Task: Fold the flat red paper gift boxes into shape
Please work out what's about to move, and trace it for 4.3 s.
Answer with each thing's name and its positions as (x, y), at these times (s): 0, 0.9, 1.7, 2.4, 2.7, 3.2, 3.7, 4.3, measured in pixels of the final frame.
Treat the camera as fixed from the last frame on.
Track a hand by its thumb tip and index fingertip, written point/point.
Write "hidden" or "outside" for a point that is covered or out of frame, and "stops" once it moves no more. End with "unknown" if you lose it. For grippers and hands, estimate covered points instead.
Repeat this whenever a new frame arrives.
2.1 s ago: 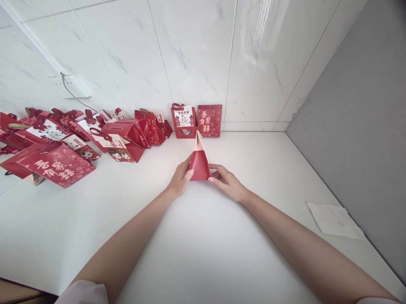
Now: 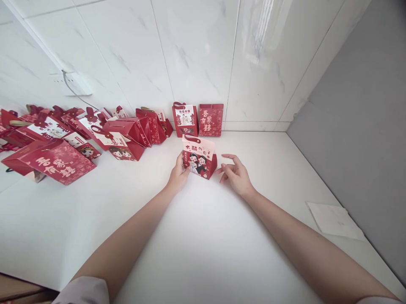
red gift box with bride and groom picture and strap: (199, 158) (203, 157) (203, 156) (209, 160) (205, 160) (208, 173) (206, 178) (207, 175)
left hand: (194, 166)/(187, 151) (191, 161)/(194, 168) (191, 161)/(197, 165) (190, 163)/(194, 167) (194, 166)/(192, 161) (206, 184)/(204, 169) stops
right hand: (222, 164)/(220, 157) (218, 164)/(216, 158) (219, 165)/(217, 166) (229, 158)/(222, 170) (219, 165)/(217, 167) (218, 165)/(220, 150) (196, 158)/(192, 160) (215, 151)/(197, 141)

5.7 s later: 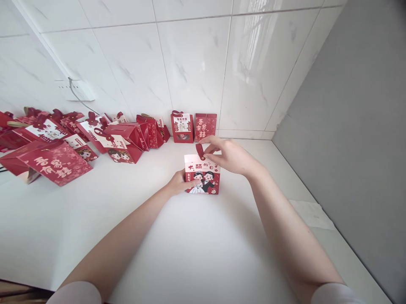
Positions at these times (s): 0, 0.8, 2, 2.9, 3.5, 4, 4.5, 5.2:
red gift box with bride and groom picture and strap: (202, 175) (201, 171) (193, 159) (195, 161) (196, 161) (195, 163) (196, 164) (198, 157)
left hand: (200, 182)/(199, 171) (199, 178)/(199, 170) (188, 163)/(186, 159) (183, 162)/(181, 156) (184, 162)/(189, 168) (155, 152)/(150, 145) unknown
right hand: (211, 156)/(200, 145) (199, 153)/(209, 158) (215, 133)/(220, 123) (205, 164)/(203, 158) (205, 164)/(205, 159) (203, 168)/(203, 161) (202, 169)/(208, 152) (208, 162)/(212, 155)

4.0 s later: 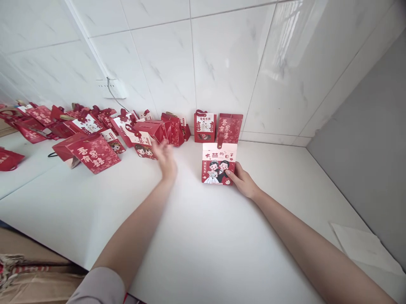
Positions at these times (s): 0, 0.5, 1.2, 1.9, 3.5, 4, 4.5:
red gift box with bride and groom picture and strap: (218, 164) (220, 165) (221, 158) (215, 168) (228, 158) (220, 166) (219, 167)
right hand: (227, 170)/(226, 163) (226, 171)/(233, 153) (233, 164)/(236, 156) (227, 170)/(231, 159) (234, 166)/(239, 154) (223, 174)/(223, 157) (219, 177)/(221, 159)

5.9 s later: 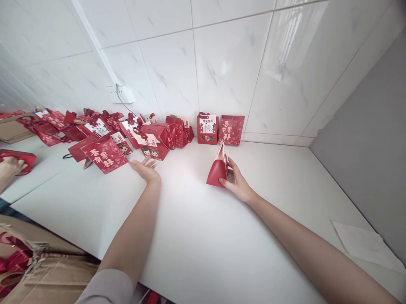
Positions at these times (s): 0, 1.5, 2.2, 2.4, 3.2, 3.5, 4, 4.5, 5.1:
red gift box with bride and groom picture and strap: (218, 168) (225, 166) (223, 168) (224, 166) (221, 156) (221, 156) (221, 159) (221, 155) (221, 164)
left hand: (134, 161)/(139, 155) (214, 163)/(209, 157) (208, 162)/(215, 161) (206, 159)/(217, 159) (208, 164)/(209, 164) (209, 164)/(210, 163) (212, 169)/(211, 166) (212, 168)/(209, 167) (211, 166)/(212, 164)
right hand: (219, 179)/(228, 157) (241, 161)/(235, 164) (243, 157)/(232, 161) (243, 157)/(236, 162) (232, 164)/(234, 162) (229, 170)/(234, 155) (227, 172)/(229, 163) (229, 169)/(236, 155) (236, 164)/(238, 157)

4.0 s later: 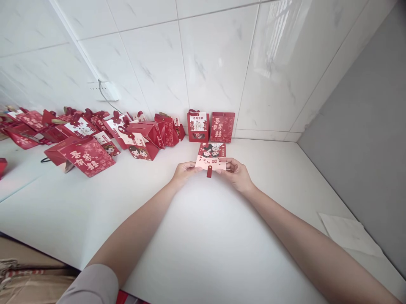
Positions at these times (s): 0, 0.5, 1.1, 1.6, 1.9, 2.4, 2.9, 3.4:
red gift box with bride and groom picture and strap: (211, 157) (211, 153) (212, 163) (208, 158) (211, 166) stops
left hand: (202, 168)/(202, 165) (202, 167)/(200, 166) (201, 165)/(203, 163) (196, 160)/(202, 160) (200, 164)/(202, 160) (208, 174)/(206, 157) stops
right hand: (217, 170)/(219, 161) (220, 168)/(227, 153) (226, 162)/(228, 155) (222, 167)/(220, 159) (223, 166)/(227, 169) (241, 154)/(242, 145) unknown

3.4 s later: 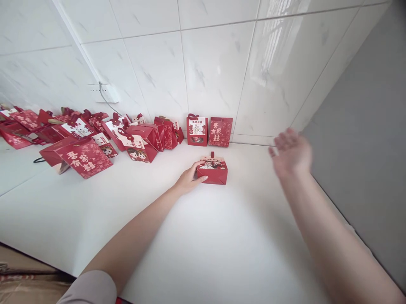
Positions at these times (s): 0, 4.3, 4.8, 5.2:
red gift box with cartoon couple and ribbon bow: (140, 149) (140, 149) (140, 149) (173, 154)
red floral gift box with gold lettering: (143, 133) (143, 133) (143, 133) (144, 147)
right hand: (287, 137)/(281, 130) (208, 199)/(201, 194) (207, 196)/(200, 191) (205, 192)/(199, 179)

